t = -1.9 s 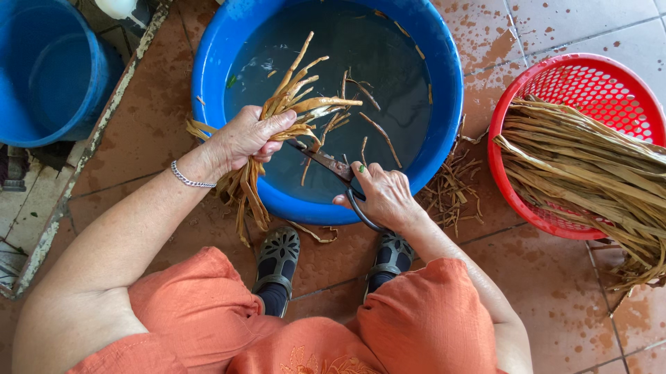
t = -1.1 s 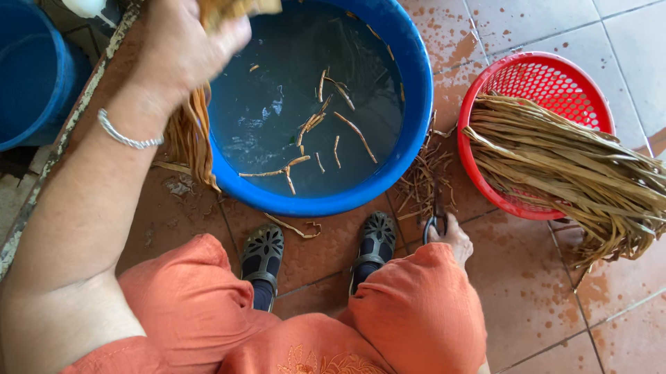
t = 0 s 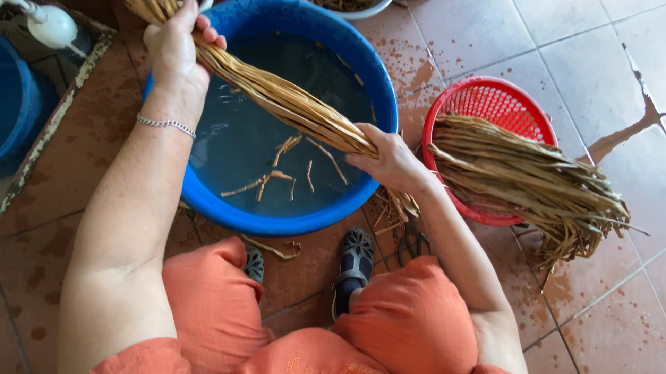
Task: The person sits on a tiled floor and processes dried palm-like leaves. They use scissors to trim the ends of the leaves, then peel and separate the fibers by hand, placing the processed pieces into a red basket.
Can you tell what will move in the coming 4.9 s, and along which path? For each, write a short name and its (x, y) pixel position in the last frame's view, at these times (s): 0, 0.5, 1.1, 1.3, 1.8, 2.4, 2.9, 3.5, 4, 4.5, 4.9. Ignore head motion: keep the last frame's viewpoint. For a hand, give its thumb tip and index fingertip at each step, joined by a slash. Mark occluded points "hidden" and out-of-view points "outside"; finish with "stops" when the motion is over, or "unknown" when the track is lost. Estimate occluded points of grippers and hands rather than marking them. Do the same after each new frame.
bundle of long dried leaves: (281, 101) (321, 87) (543, 79) (526, 86) (486, 102) (512, 130) (497, 128) (544, 173) (534, 171) (496, 150) (496, 150)
left hand: outside/(193, 16) (216, 31)/(219, 48) (274, 136)/(271, 138) (303, 170)/(301, 165) (326, 195)/(326, 195) (442, 156)/(453, 78) (425, 164)/(428, 153) (450, 171)/(470, 140) (385, 373)/(370, 366) outside/(377, 366) (350, 352)/(365, 337)
right hand: (347, 157)/(349, 128) (394, 137)/(394, 136) (547, 31)/(533, 46) (450, 58)/(444, 64) (510, 49)/(510, 50) (483, 112)/(477, 112) (534, 97)/(519, 97) (606, 171)/(600, 168) (596, 168)/(597, 198) (454, 177)/(455, 141) (467, 159)/(469, 129)

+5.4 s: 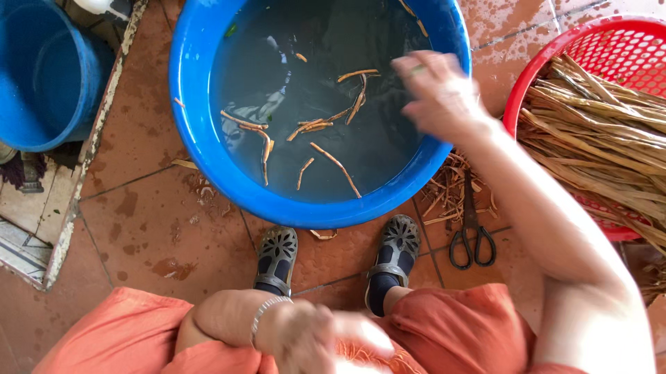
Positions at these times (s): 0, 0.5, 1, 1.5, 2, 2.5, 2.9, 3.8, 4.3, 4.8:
small bunch of cut stalk ends: (310, 128) (310, 128) (313, 157) (329, 172) (391, 133) (417, 125) (395, 140) (378, 151) (363, 83) hidden
short curled leaf strip: (324, 236) (324, 236) (324, 236) (330, 237) (326, 236) (327, 200) (351, 211) (364, 198) (407, 199) (423, 161)
left hand: outside (284, 161)/(265, 120) (312, 176)/(309, 168) (314, 234)/(318, 232) (315, 235)/(317, 227) (339, 177)/(336, 173) (384, 122)/(390, 120) (367, 126)/(374, 138) (373, 78)/(365, 93) (449, 7)/(432, 18)
right hand: (415, 109)/(409, 64) (363, 112)/(357, 99) (327, 153)/(315, 138) (348, 174)/(341, 164) (392, 144)/(398, 140) (408, 105)/(402, 115) (399, 124)/(386, 119) (389, 140)/(382, 132) (395, 164)/(383, 167) (432, 135)/(423, 139)

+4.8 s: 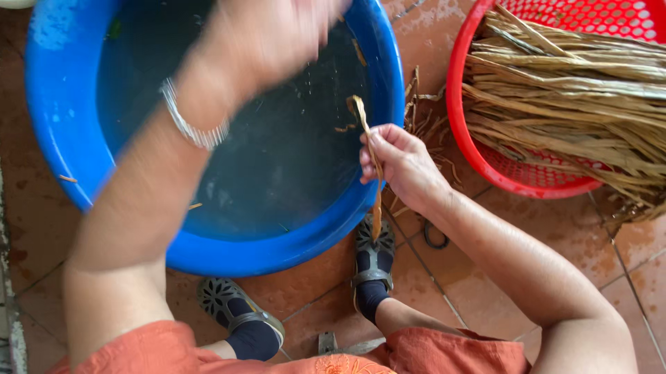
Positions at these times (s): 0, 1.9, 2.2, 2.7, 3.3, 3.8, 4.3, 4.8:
black metal scissors: (434, 233) (434, 233) (434, 233) (434, 233) (434, 233) (434, 233) (434, 233) (438, 199)
red perforated plastic basket: (562, 83) (562, 83) (562, 83) (562, 83) (562, 83) (562, 83) (567, 81) (596, 92)
single long pale leaf strand: hidden (252, 59) (239, 60) (281, 148) (432, 20) (615, 73) stops
left hand: (346, 4)/(334, 14) (235, 152)/(247, 159) (289, 167)/(285, 168) (234, 201)/(242, 205) (378, 104)/(388, 87) (360, 198)/(393, 168) (326, 209)/(362, 180) (266, 246)/(305, 230)
right hand: (376, 134)/(368, 140) (411, 12)/outside (326, 171)/(310, 153) (311, 140)/(307, 136) (653, 113)/(649, 119) (505, 185)/(482, 194) (577, 145)/(561, 134) (432, 225)/(444, 216)

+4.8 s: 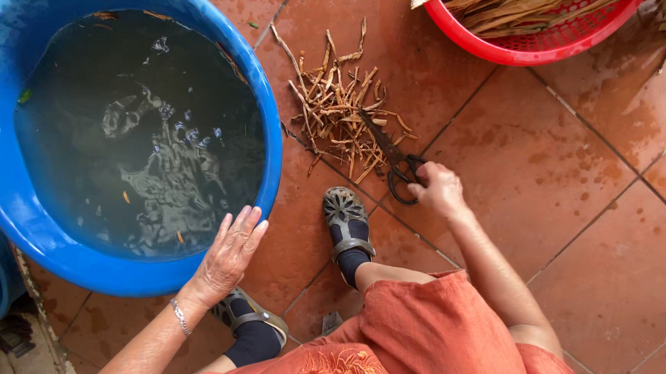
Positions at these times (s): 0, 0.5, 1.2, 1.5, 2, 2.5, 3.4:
black metal scissors: (393, 156) (390, 161) (465, 142) (465, 154) (465, 154) (465, 154) hidden
pile of brown leaf trimmings: (338, 109) (338, 109) (338, 109) (348, 108) (342, 61) (317, 48) hidden
left hand: (237, 246)/(263, 221) (250, 253)/(263, 223) (327, 132)/(303, 108) (323, 83)/(288, 64) (339, 108)/(339, 107) (335, 96)/(329, 75) (301, 179)/(304, 166)
right hand: (412, 185)/(422, 172) (395, 186)/(407, 156) (421, 181)/(452, 150) (362, 183)/(398, 130) (320, 129)/(334, 82) (330, 74)/(325, 61) outside

